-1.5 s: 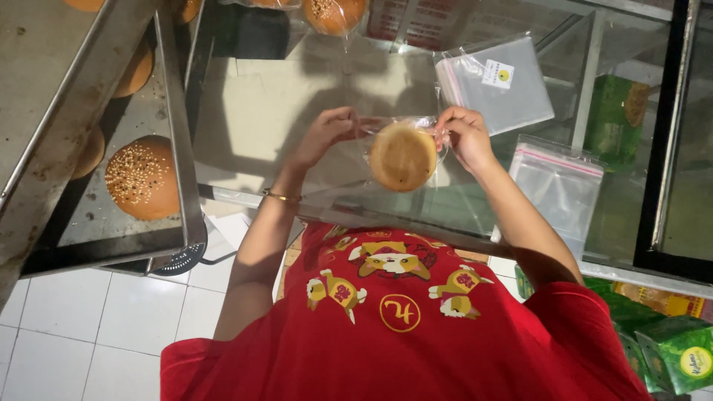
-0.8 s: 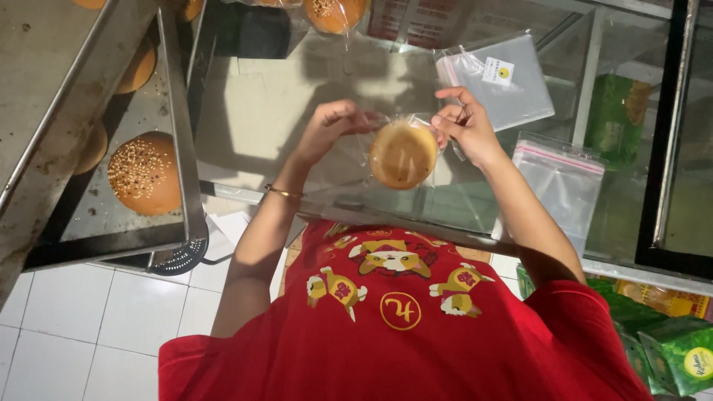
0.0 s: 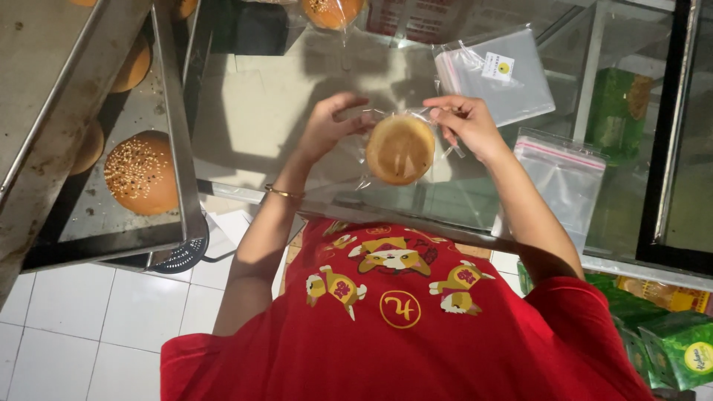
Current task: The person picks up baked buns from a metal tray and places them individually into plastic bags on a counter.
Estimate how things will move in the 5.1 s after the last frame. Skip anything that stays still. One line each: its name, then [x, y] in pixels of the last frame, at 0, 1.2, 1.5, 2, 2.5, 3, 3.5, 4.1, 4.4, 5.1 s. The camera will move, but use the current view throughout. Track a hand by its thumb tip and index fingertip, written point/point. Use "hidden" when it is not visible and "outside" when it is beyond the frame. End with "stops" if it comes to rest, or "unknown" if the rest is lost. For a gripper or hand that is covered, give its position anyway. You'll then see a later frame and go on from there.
bagged sesame bun: [400, 149] [392, 109] [403, 87] [421, 34] [435, 42] stops
clear plastic bag: [556, 192] [556, 192] [556, 192] [556, 192] [556, 192] [556, 192] [556, 192] [570, 203] [570, 204] [567, 194]
left hand: [364, 118]/[359, 91] [375, 183]/[380, 167] outside outside outside outside/[389, 387] [524, 194]/[511, 200] [510, 246]/[536, 228] stops
right hand: [434, 113]/[426, 102] [402, 173]/[398, 161] [387, 151]/[379, 120] [386, 90]/[384, 56] [405, 123]/[406, 88] [430, 137]/[437, 100] [597, 148]/[596, 138] [585, 141]/[590, 146] [587, 149]/[576, 147] [577, 147]/[581, 142]

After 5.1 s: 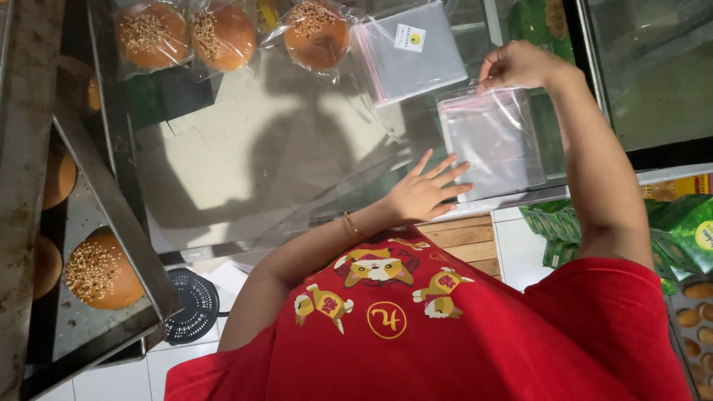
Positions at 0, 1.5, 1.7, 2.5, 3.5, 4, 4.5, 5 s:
clear plastic bag: [490, 140] [494, 77] [514, 26] [320, 196] [329, 254] [261, 293] outside outside
left hand: [453, 209]/[472, 188] [456, 207]/[473, 181] [454, 202]/[473, 172] [280, 164]/[284, 170] [310, 280]/[299, 269] [256, 317]/[242, 316] [130, 355]/[49, 356] [26, 374]/outside
right hand: [481, 92]/[484, 85] [525, 5]/[518, 10] outside [339, 104]/[340, 130] [330, 256]/[317, 261] [274, 269]/[239, 258] [137, 250]/[77, 279] [66, 298]/outside

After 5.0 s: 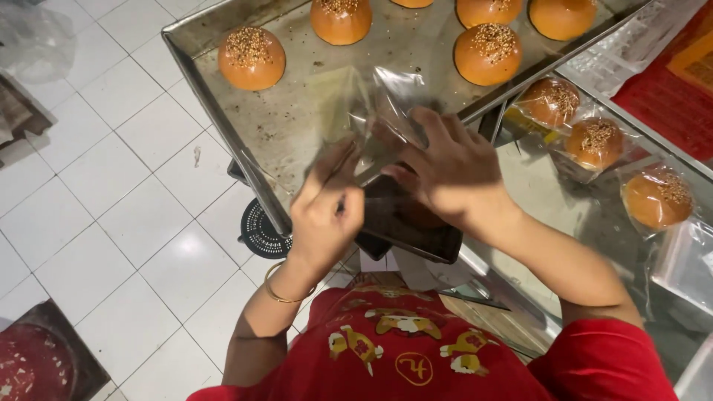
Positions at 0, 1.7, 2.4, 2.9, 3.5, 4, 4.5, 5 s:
clear plastic bag: [365, 123] [512, 313] [508, 318] [511, 321] [510, 316] [509, 309] [506, 307] [541, 256]
sesame bun: [487, 53] [476, 77] [481, 64] [484, 66] [539, 115] [540, 130] [534, 132] [632, 194]
sesame bun with torn side: [488, 9] hidden hidden hidden [508, 65] [510, 70] [520, 40] [520, 40]
left hand: [347, 180]/[357, 149] [469, 330]/[498, 312] [465, 322]/[457, 321] [466, 325]/[454, 323] [471, 317]/[487, 313] [470, 315]/[498, 311] [471, 315]/[495, 310] [492, 272]/[516, 261]
right hand: [396, 168]/[393, 142] [461, 111]/[504, 43] [471, 79]/[494, 61] [493, 75]/[513, 59] [552, 152]/[585, 95] [541, 175]/[582, 110] [559, 172]/[590, 99] [671, 205]/[661, 160]

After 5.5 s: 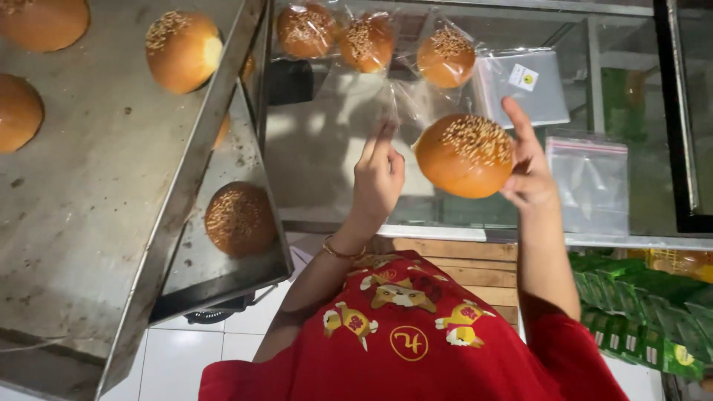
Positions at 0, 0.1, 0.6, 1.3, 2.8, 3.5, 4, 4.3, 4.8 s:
clear plastic bag: [417, 114] [421, 110] [433, 175] [417, 164] [436, 162] [422, 166] [427, 155] [425, 122] [438, 100]
sesame bun: [465, 156] [454, 166] [473, 151] [452, 137] [444, 144] [432, 154] [433, 148] [434, 137] [452, 124]
left hand: [392, 150]/[392, 121] [393, 150]/[394, 119] [408, 159]/[424, 133] [400, 151]/[417, 125] [402, 141]/[409, 138] [404, 149]/[418, 130] [415, 152]/[423, 129] [422, 149]/[430, 128] [436, 142]/[447, 98]
right hand: [504, 187]/[504, 102] [487, 200]/[502, 118] [499, 192]/[542, 91] [506, 131]/[488, 98] [472, 154]/[451, 132] [454, 181]/[418, 156] [464, 173]/[418, 151] [457, 168]/[423, 142] [463, 158]/[450, 134]

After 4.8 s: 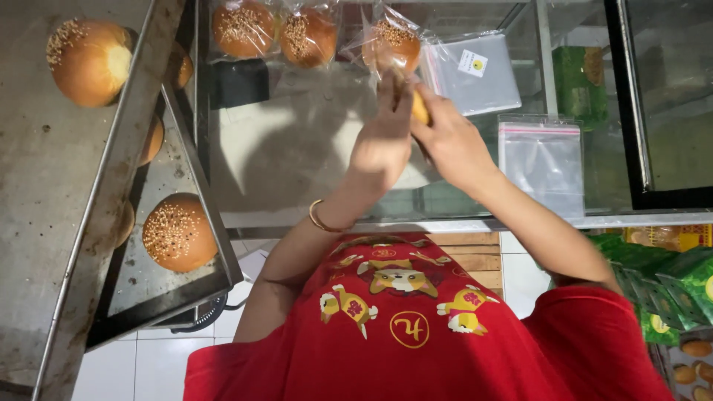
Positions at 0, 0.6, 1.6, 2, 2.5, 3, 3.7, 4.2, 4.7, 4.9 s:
clear plastic bag: [399, 84] [383, 94] [388, 92] [392, 92] [392, 90] [390, 88] [386, 92] [399, 108] [416, 111] [426, 103]
sesame bun: [414, 107] [390, 107] [399, 109] [402, 108] [401, 105] [400, 104] [396, 106] [401, 116] [421, 114] [428, 106]
left hand: [401, 127]/[407, 81] [446, 147]/[480, 111] [382, 112]/[375, 84] [395, 118]/[379, 87] [391, 116]/[376, 87] [396, 118]/[377, 87] [392, 127]/[371, 88] [383, 122]/[374, 80] [381, 109]/[407, 107] [393, 119]/[399, 104]
right hand: [429, 141]/[413, 118] [417, 138]/[423, 114] [393, 157]/[444, 97] [392, 151]/[446, 98] [391, 149]/[442, 97] [402, 143]/[444, 104] [437, 131]/[436, 102] [420, 163]/[461, 101] [453, 113]/[449, 92] [466, 103]/[459, 90]

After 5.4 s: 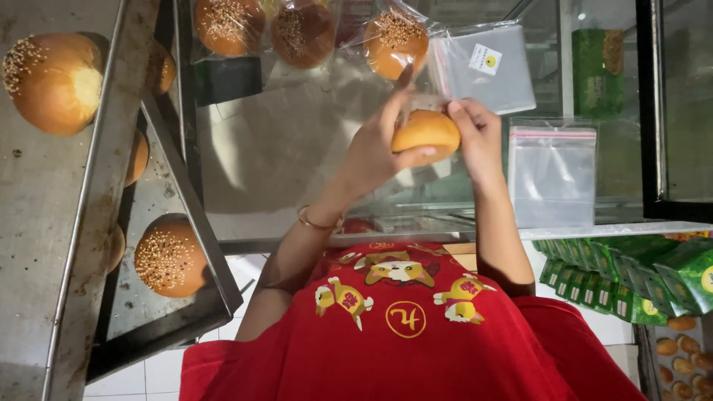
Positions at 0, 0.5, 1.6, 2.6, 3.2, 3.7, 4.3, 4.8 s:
clear plastic bag: [423, 130] [409, 152] [433, 192] [428, 202] [438, 197] [434, 191] [425, 182] [426, 158]
sesame bun: [424, 136] [411, 149] [434, 202] [427, 217] [439, 210] [433, 204] [423, 196] [421, 173]
left hand: [433, 150]/[398, 65] [394, 119]/[360, 60] [397, 172]/[391, 165] [384, 193]/[391, 186] [395, 198]/[393, 193] [386, 196]/[387, 193] [418, 192]/[423, 187] [379, 166]/[383, 163]
right hand: [459, 104]/[445, 108] [451, 157]/[452, 113] [510, 205]/[511, 181] [505, 203]/[505, 193] [523, 197]/[518, 178] [509, 194]/[508, 173] [451, 194]/[456, 180] [485, 167]/[489, 158]

